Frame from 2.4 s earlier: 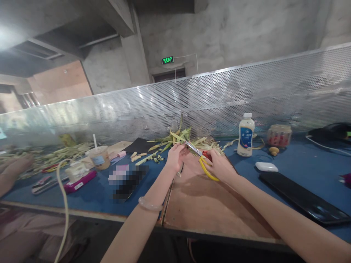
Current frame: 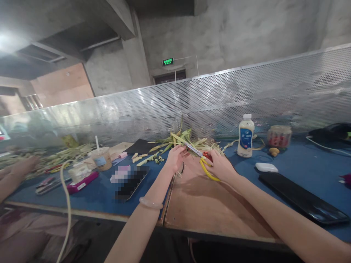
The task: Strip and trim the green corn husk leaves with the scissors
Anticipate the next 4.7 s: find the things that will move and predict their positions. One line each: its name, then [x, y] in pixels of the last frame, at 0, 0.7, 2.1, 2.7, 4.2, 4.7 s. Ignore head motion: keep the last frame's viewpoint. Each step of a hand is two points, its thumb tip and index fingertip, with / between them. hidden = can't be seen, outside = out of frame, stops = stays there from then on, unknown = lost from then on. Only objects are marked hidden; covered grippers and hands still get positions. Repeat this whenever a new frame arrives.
red and yellow handled scissors: [202, 156] [202, 157] [203, 156] [205, 154] [209, 153] [206, 151]
right hand: [205, 162]/[207, 158] [205, 162]/[206, 158] [205, 162]/[207, 158] [206, 159]/[208, 154] [210, 158]/[215, 158] [207, 159]/[208, 151]

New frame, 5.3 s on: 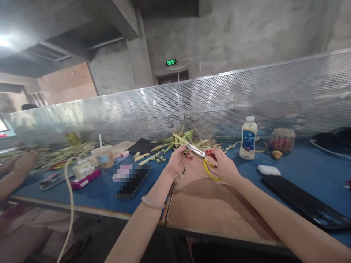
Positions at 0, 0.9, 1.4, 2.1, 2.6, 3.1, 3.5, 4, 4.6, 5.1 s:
red and yellow handled scissors: [205, 156] [205, 156] [207, 153] [205, 156] [206, 156] [209, 153] [206, 155] [206, 156] [206, 155] [213, 151]
right hand: [206, 163]/[208, 155] [207, 163]/[209, 157] [208, 161]/[211, 153] [206, 163]/[209, 155] [206, 163]/[209, 156] [209, 160]/[213, 152] [206, 162]/[210, 154] [207, 162]/[209, 155] [207, 162]/[210, 156] [211, 158]/[215, 149]

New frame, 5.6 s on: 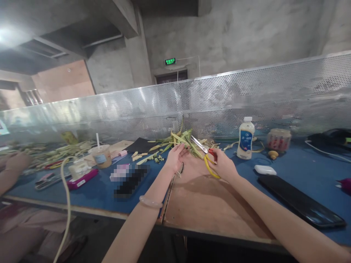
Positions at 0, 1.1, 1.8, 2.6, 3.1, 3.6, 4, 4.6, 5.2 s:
red and yellow handled scissors: [207, 153] [203, 157] stops
small green corn husk piece: [184, 148] [177, 147] stops
left hand: [184, 145]/[184, 145] [175, 142]/[173, 145] stops

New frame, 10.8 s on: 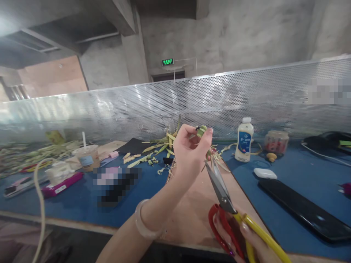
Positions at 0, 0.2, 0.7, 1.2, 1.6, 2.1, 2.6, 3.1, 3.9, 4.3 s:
red and yellow handled scissors: hidden hidden [233, 212] [232, 212] [232, 212] [233, 212] [235, 213] [236, 207] [232, 197] [232, 199]
small green corn husk piece: [202, 133] [201, 134] [203, 134] [203, 136] [203, 136] [203, 136] [197, 134] [198, 132] [197, 135] [190, 130]
left hand: [211, 131]/[199, 139] [212, 131]/[199, 139] [213, 133]/[201, 140] [213, 134]/[200, 142] [212, 135]/[198, 141] [212, 135]/[199, 142] [206, 133]/[195, 141] [203, 130]/[196, 136] [197, 128]/[196, 135] [189, 123]/[188, 129]

